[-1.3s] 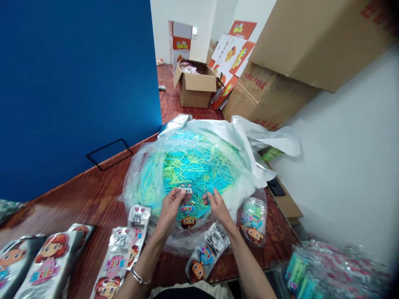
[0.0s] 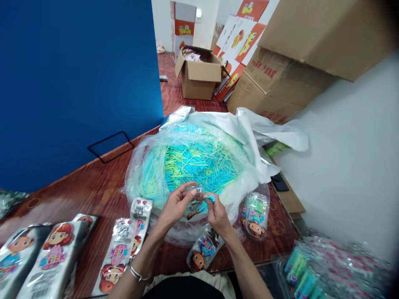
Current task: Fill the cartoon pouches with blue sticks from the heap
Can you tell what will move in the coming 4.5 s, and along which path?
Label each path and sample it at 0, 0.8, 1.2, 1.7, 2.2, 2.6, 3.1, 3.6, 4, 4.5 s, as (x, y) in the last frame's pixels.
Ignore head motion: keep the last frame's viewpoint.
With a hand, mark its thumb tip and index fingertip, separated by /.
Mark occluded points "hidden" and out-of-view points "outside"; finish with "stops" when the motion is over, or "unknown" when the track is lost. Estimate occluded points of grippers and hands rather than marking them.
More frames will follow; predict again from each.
cartoon boy pouch: (195, 203) (195, 205) (192, 204) (195, 204) (199, 208) (196, 212) (200, 210) (202, 212) (229, 208) (254, 210)
bunch of blue sticks: (210, 199) (211, 201) (212, 201) (221, 194) (211, 188) (212, 188) (204, 204) (206, 207) (230, 203) hidden
left hand: (196, 192)/(198, 185) (198, 192)/(199, 196) (197, 191)/(196, 195) (198, 200)/(198, 199) (206, 205)/(205, 206) (203, 199)/(204, 198) (205, 195)/(211, 194) (211, 194)/(217, 193) (216, 195)/(216, 183) (214, 231)/(210, 223)
right hand: (208, 201)/(204, 197) (208, 203)/(204, 198) (209, 202)/(204, 200) (221, 192)/(215, 190) (207, 182)/(205, 183) (207, 185)/(200, 183) (215, 201)/(205, 188) (211, 202)/(204, 199) (231, 208)/(228, 204) (264, 207)/(267, 206)

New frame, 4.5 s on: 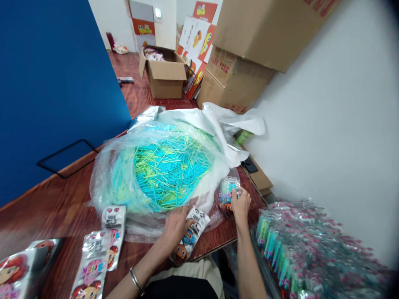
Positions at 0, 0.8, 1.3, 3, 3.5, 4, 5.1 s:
cartoon boy pouch: (190, 235) (174, 228) (139, 227) (147, 197) (165, 197) (157, 194) (157, 194)
bunch of blue sticks: hidden hidden hidden hidden hidden (192, 181) (186, 172)
left hand: (193, 221)/(189, 215) (177, 208)/(179, 213) (142, 204)/(145, 208) (146, 177)/(151, 182) (168, 176)/(171, 181) (154, 178)/(158, 180) (154, 178)/(158, 181)
right hand: (235, 189)/(238, 188) (197, 180)/(193, 173) (138, 182)/(137, 180) (154, 200)/(152, 198) (166, 194)/(165, 190) (190, 181)/(189, 179) (184, 173)/(180, 173)

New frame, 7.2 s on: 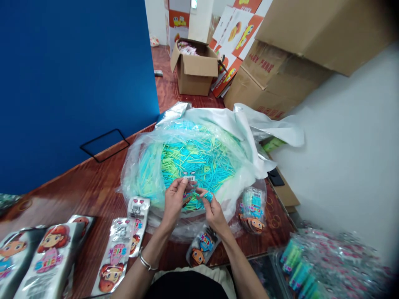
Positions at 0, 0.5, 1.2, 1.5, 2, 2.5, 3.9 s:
cartoon boy pouch: (189, 189) (191, 190) (190, 194) (191, 194) (189, 197) (192, 205) (192, 222)
bunch of blue sticks: (209, 197) (208, 197) (208, 199) (207, 200) (209, 200) (231, 190) (212, 182)
left hand: (187, 179)/(190, 181) (188, 180)/(190, 181) (192, 182)/(193, 184) (192, 181)/(192, 185) (194, 183)/(192, 188) (201, 195)/(199, 198) (206, 206)/(196, 208)
right hand: (204, 199)/(199, 196) (204, 199)/(200, 197) (205, 201)/(200, 199) (204, 202)/(199, 200) (204, 203)/(199, 200) (229, 186)/(225, 184) (210, 173)/(204, 180)

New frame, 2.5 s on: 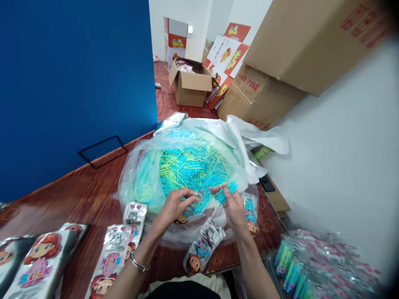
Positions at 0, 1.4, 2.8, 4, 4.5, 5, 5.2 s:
cartoon boy pouch: (190, 208) (189, 224) (187, 215) (189, 213) (220, 214) (249, 211) (248, 210)
bunch of blue sticks: (226, 193) (208, 185) (202, 189) (194, 205) (219, 212) hidden hidden
left hand: (198, 198)/(196, 201) (203, 209)/(194, 211) (195, 202)/(194, 205) (192, 196)/(199, 198) (204, 202)/(206, 198) (210, 232)/(205, 224) (208, 228)/(204, 228)
right hand: (224, 188)/(220, 187) (207, 176)/(201, 183) (200, 183)/(191, 186) (205, 199)/(200, 192) (223, 212)/(219, 211) (254, 206)/(257, 202) (255, 207)/(264, 201)

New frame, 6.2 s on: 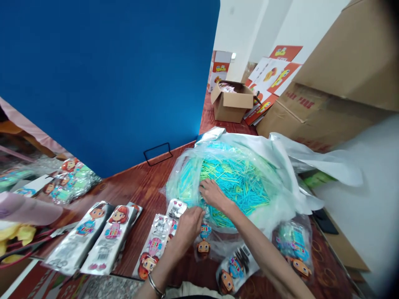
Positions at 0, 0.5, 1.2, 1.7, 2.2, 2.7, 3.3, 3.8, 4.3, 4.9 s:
cartoon boy pouch: (204, 235) (203, 235) (197, 228) (219, 211) (233, 210) (232, 201) (234, 198) (234, 202) (241, 203) (240, 208)
left hand: (203, 212)/(203, 219) (202, 212)/(202, 219) (201, 213)/(202, 218) (212, 193)/(215, 198) (228, 192)/(227, 197) (229, 193)/(223, 191) (232, 190)/(227, 188) (234, 192)/(230, 190) (242, 195)/(237, 192) (244, 195)/(241, 201)
right hand: (201, 192)/(199, 191) (198, 191)/(196, 189) (212, 190)/(209, 191) (219, 206)/(213, 203) unknown

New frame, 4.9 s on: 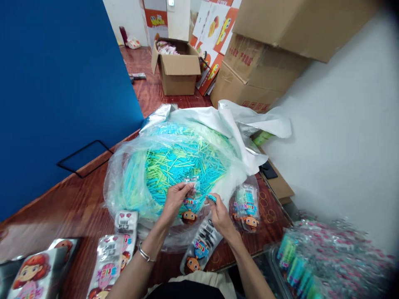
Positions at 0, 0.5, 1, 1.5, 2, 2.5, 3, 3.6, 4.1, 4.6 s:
cartoon boy pouch: (191, 200) (190, 209) (192, 211) (194, 215) (195, 214) (192, 211) (188, 218) (195, 212) (213, 211) (235, 218)
bunch of blue sticks: (211, 199) (216, 196) (216, 187) (208, 186) (210, 190) (201, 194) (192, 211) (198, 208) (214, 209) (237, 213)
left hand: (194, 183)/(194, 189) (201, 198)/(200, 200) (204, 205)/(203, 205) (204, 205)/(202, 206) (205, 203)/(204, 202) (197, 192)/(201, 202) (197, 195)/(204, 199) (204, 207)/(208, 193) (213, 201)/(213, 200) (241, 204)/(238, 202)
right hand: (211, 202)/(206, 197) (216, 198)/(211, 196) (215, 182)/(211, 182) (209, 180)/(205, 180) (211, 187)/(203, 184) (206, 195)/(207, 178) (201, 200)/(196, 202) (205, 201)/(199, 201) (223, 212)/(221, 198) (240, 215)/(236, 211)

